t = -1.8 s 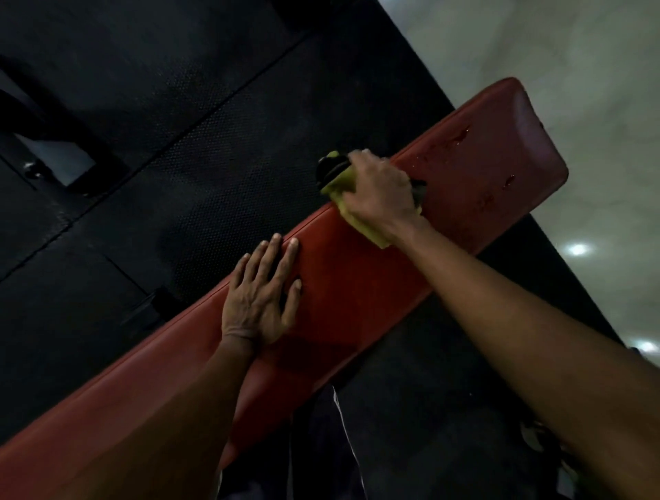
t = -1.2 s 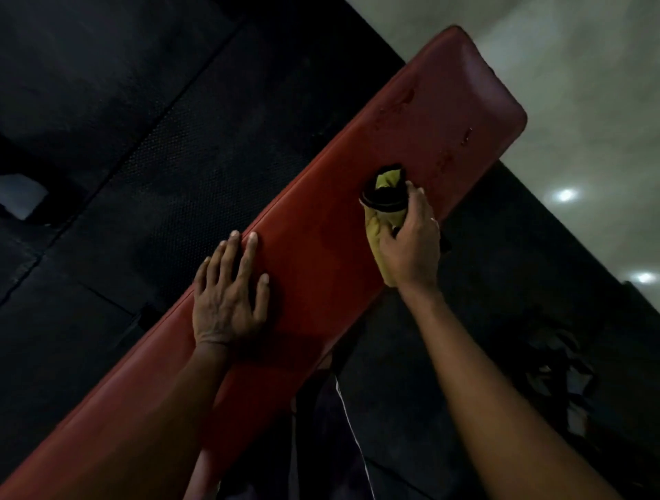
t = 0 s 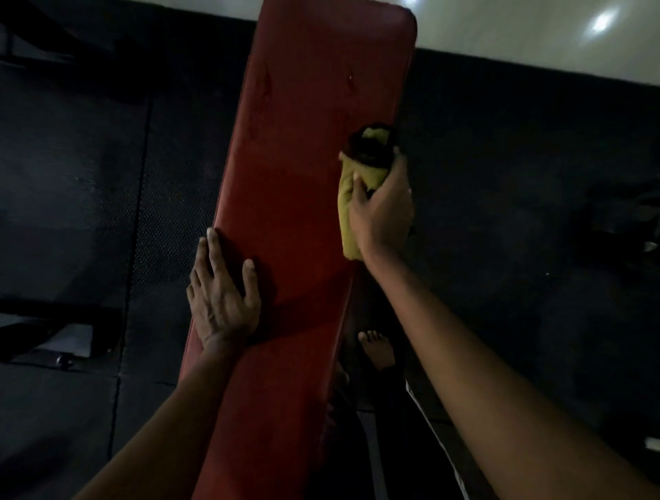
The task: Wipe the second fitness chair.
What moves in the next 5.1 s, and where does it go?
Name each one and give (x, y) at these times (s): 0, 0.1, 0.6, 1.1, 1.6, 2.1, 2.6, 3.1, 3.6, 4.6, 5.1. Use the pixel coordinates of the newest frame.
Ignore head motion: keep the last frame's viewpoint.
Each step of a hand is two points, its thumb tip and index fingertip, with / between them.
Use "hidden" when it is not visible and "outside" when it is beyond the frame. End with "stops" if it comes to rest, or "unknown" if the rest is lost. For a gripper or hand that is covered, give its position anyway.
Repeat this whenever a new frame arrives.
yellow and black cleaning cloth: (364, 191) (338, 212) (308, 178) (251, 150) (264, 137) (315, 171) (355, 208) (362, 165) (354, 100) (253, 89) (329, 111)
left hand: (249, 261)/(210, 233) (247, 262)/(207, 233) (247, 261)/(204, 238) (242, 261)/(204, 238) (243, 263)/(204, 239) (246, 262)/(206, 237) (247, 169)/(220, 147) (263, 169)/(219, 144) (258, 177)/(219, 157) stops
right hand: (352, 180)/(389, 153) (322, 229)/(339, 179) (285, 185)/(295, 133) (223, 155)/(222, 109) (244, 148)/(239, 99) (309, 175)/(313, 125) (346, 196)/(383, 167) (355, 158)/(380, 108) (344, 95)/(367, 43) (237, 111)/(221, 71) (312, 110)/(334, 66)

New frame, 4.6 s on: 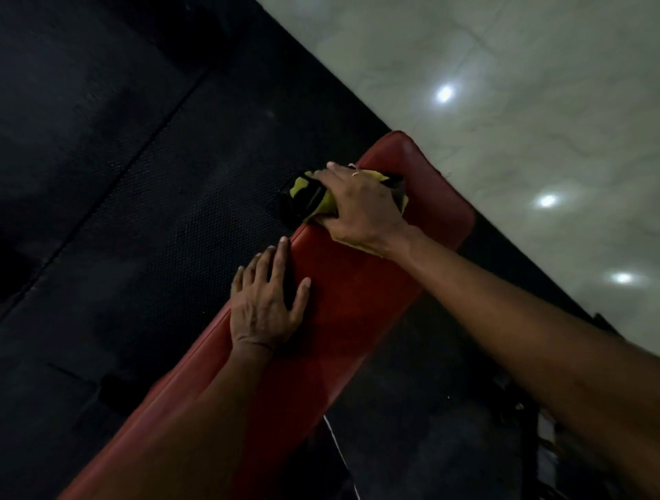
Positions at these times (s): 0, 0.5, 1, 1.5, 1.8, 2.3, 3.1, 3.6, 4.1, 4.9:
yellow and black cleaning cloth: (340, 204) (392, 261) (395, 304) (425, 280) (450, 233) (398, 162) (415, 165) (461, 231) (417, 296) outside
left hand: (305, 279)/(277, 240) (306, 279)/(280, 239) (317, 265)/(293, 227) (356, 225)/(330, 186) (355, 226)/(329, 187) (356, 226)/(328, 187) (354, 226)/(328, 187) (353, 228)/(330, 189) (352, 239)/(331, 194) (513, 316)/(512, 245)
right hand: (318, 214)/(320, 171) (382, 256)/(412, 227) (391, 295)/(428, 283) (431, 263)/(460, 256) (447, 224)/(481, 205) (374, 164)/(393, 125) (406, 157)/(423, 128) (466, 217)/(484, 213) (423, 283)/(438, 278) outside

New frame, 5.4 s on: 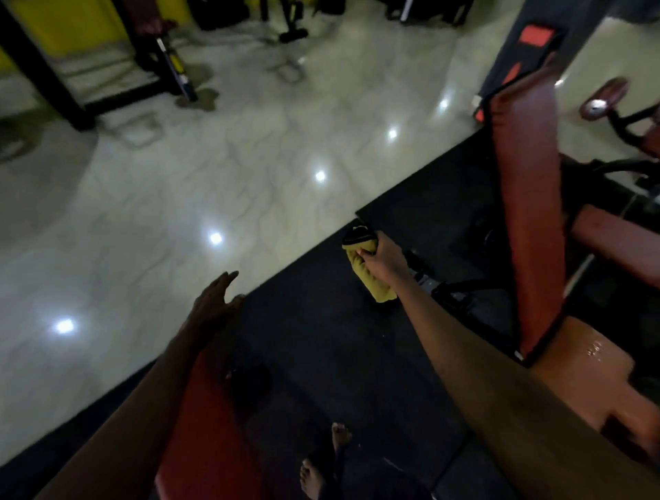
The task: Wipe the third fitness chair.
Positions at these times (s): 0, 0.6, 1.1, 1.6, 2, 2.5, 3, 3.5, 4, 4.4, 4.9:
yellow and black cleaning cloth: (366, 261) (455, 239) (517, 227) (510, 173) (521, 163) (530, 151) (527, 137) (534, 90) (514, 91) (496, 99) (539, 80)
left hand: (240, 298)/(232, 273) (341, 217)/(345, 192) (428, 142)/(434, 122) (495, 93)/(500, 86) (493, 92)/(498, 88) (495, 90)/(504, 84) (492, 93)/(504, 86) (492, 92)/(499, 85) (484, 93)/(488, 99) (481, 88)/(494, 91) (499, 89)/(502, 86)
right hand: (359, 250)/(369, 239) (452, 226)/(467, 216) (521, 215)/(537, 209) (516, 168)/(525, 161) (525, 154)/(534, 154) (536, 137)/(543, 135) (535, 123)/(542, 126) (534, 72)/(550, 75) (511, 76)/(534, 65) (486, 92)/(512, 80) (539, 60)/(547, 67)

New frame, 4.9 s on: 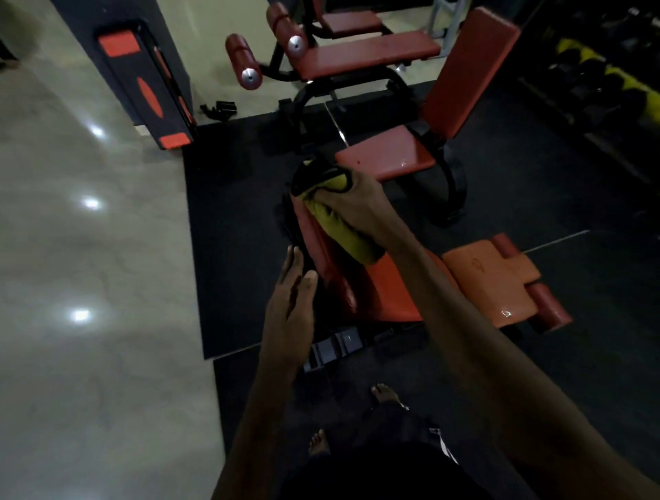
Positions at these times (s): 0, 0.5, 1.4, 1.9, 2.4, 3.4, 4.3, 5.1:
yellow and black cleaning cloth: (332, 208) (333, 201) (381, 215) (399, 263) (397, 290) (380, 261) (398, 231) (390, 232)
left hand: (317, 271)/(299, 247) (331, 222)/(298, 198) (323, 214)/(294, 195) (340, 249)/(317, 220) (343, 249)/(313, 220) (353, 243)/(311, 213) (347, 238)/(309, 239) (365, 284)/(319, 315)
right hand: (310, 192)/(315, 180) (317, 187)/(312, 169) (366, 203)/(367, 192) (390, 252)/(387, 233) (401, 289)/(395, 265) (380, 243)/(379, 228) (390, 220)/(386, 212) (390, 232)/(383, 215)

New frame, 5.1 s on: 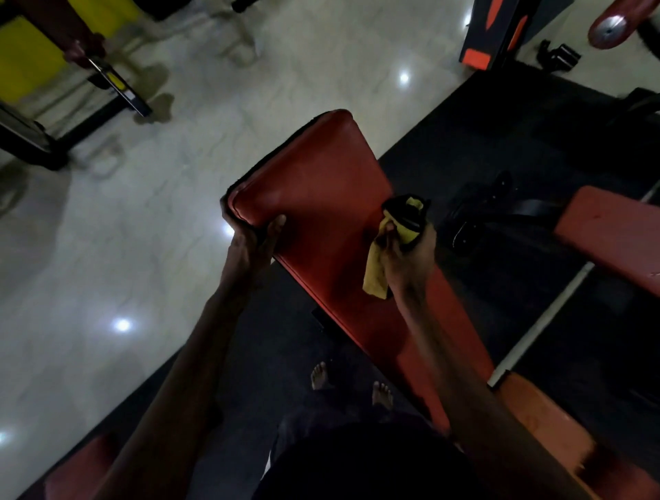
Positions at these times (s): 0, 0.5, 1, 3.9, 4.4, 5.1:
yellow and black cleaning cloth: (393, 239) (364, 276) (332, 317) hidden (385, 370) (412, 370)

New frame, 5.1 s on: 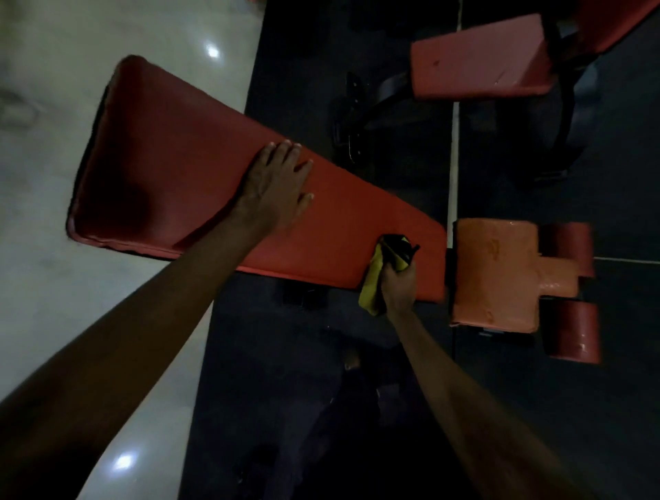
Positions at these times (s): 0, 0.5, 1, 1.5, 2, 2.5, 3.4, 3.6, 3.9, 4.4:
yellow and black cleaning cloth: (386, 270) (381, 222) (397, 204) (397, 226) (405, 282) (413, 278) (399, 207) (425, 219) (409, 241) (426, 291)
left hand: (310, 190)/(306, 156) (323, 181)/(308, 149) (326, 178)/(310, 151) (352, 194)/(337, 178) (359, 194)/(342, 173) (363, 194)/(362, 172) (373, 201)/(364, 174) (375, 202)/(369, 176) (392, 216)/(389, 195) (399, 223)/(399, 193)
right hand: (379, 258)/(391, 249) (378, 209)/(388, 202) (392, 189)/(401, 186) (394, 213)/(409, 216) (404, 270)/(423, 279) (416, 269)/(433, 277) (401, 191)/(410, 194) (423, 198)/(433, 207) (412, 238)/(421, 232) (428, 281)/(444, 293)

